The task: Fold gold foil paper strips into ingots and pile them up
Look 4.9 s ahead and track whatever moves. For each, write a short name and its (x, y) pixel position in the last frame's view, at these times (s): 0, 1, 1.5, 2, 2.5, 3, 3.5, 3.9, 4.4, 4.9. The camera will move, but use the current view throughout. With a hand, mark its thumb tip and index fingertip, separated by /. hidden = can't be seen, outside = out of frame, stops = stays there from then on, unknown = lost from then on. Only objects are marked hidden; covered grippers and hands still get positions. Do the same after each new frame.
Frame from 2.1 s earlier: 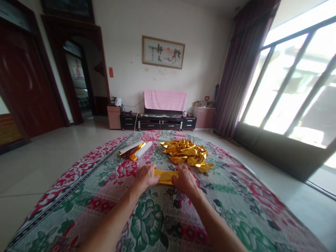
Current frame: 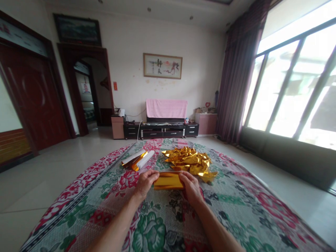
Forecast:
gold foil paper strip: (169, 181) (169, 181) (167, 184) stops
left hand: (159, 174)/(159, 175) (159, 174)/(160, 176) (156, 178)/(158, 180) (156, 180)/(157, 182) (155, 179)/(156, 182) (156, 180)/(157, 177) (159, 181)/(161, 185) (166, 185)/(161, 183) (166, 187)/(161, 184) (166, 191)/(160, 185)
right hand: (180, 174)/(178, 176) (180, 174)/(178, 176) (180, 178)/(176, 178) (179, 181)/(176, 182) (179, 181)/(176, 183) (178, 181)/(177, 178) (175, 182)/(175, 185) (172, 186)/(175, 186) (172, 189)/(176, 186) (175, 192)/(174, 185)

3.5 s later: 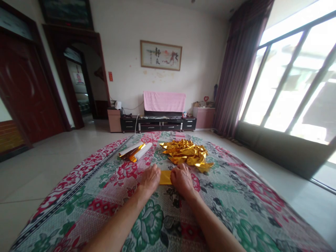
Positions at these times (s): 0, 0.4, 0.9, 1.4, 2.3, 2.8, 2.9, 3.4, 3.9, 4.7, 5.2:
left hand: (156, 171)/(158, 175) (164, 175)/(159, 173) (164, 177)/(158, 174) (163, 180)/(158, 175) (158, 183)/(158, 175) (149, 184)/(158, 175) (148, 183)/(158, 175) (170, 180)/(160, 172) (152, 184)/(158, 171) (162, 184)/(160, 173) (161, 184)/(160, 170)
right hand: (173, 173)/(172, 175) (169, 175)/(173, 176) (170, 179)/(173, 176) (172, 181)/(172, 175) (174, 182)/(171, 173) (175, 182)/(171, 175) (175, 182)/(171, 175) (174, 182)/(171, 175) (175, 182)/(171, 174) (175, 183)/(174, 169) (175, 176)/(175, 166)

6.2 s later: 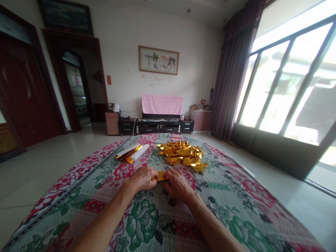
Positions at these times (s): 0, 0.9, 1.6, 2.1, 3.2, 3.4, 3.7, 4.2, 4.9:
left hand: (154, 180)/(156, 181) (149, 171)/(153, 169) (152, 173)/(153, 175) (152, 175)/(153, 175) (151, 175)/(153, 172) (151, 176)/(154, 172) stops
right hand: (167, 184)/(164, 180) (168, 171)/(166, 168) stops

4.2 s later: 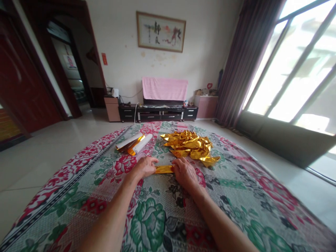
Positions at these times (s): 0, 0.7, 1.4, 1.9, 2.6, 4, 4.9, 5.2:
left hand: (153, 168)/(159, 162) (153, 168)/(158, 163) (153, 169)/(158, 163) (153, 169)/(158, 163) (154, 169)/(156, 162) (153, 168)/(158, 170) (158, 167)/(158, 169) (168, 169)/(158, 166)

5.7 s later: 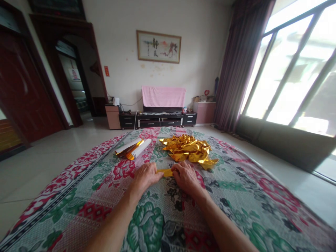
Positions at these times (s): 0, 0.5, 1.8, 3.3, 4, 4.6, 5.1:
gold foil paper strip: (165, 172) (163, 173) (162, 169) (164, 166) (163, 167) (166, 164) (164, 164)
left hand: (162, 173)/(155, 173) (154, 176)/(153, 175) (156, 163)/(158, 157) (161, 157)/(161, 160) (161, 156)/(160, 162) (162, 158)/(163, 162) (161, 157)/(157, 162)
right hand: (175, 170)/(173, 171) (175, 170)/(173, 171) (177, 168)/(174, 168) (166, 174)/(164, 172) (162, 175)/(162, 174) (163, 170)/(165, 175) (162, 172)/(164, 177)

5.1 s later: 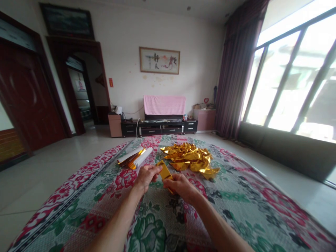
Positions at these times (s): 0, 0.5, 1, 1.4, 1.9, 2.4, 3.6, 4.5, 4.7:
left hand: (162, 166)/(159, 171) (162, 164)/(162, 175) (163, 167)/(162, 171) (162, 167)/(161, 171) (163, 167)/(161, 173) (161, 165)/(162, 166) (156, 174)/(161, 163) (156, 182)/(162, 182) (157, 182)/(162, 182)
right hand: (163, 182)/(166, 187) (164, 181)/(167, 186) (164, 182)/(166, 184) (168, 179)/(162, 177) (171, 172)/(165, 175) (168, 175)/(165, 177) (179, 174)/(173, 169) (167, 188)/(163, 189) (167, 192)/(163, 186)

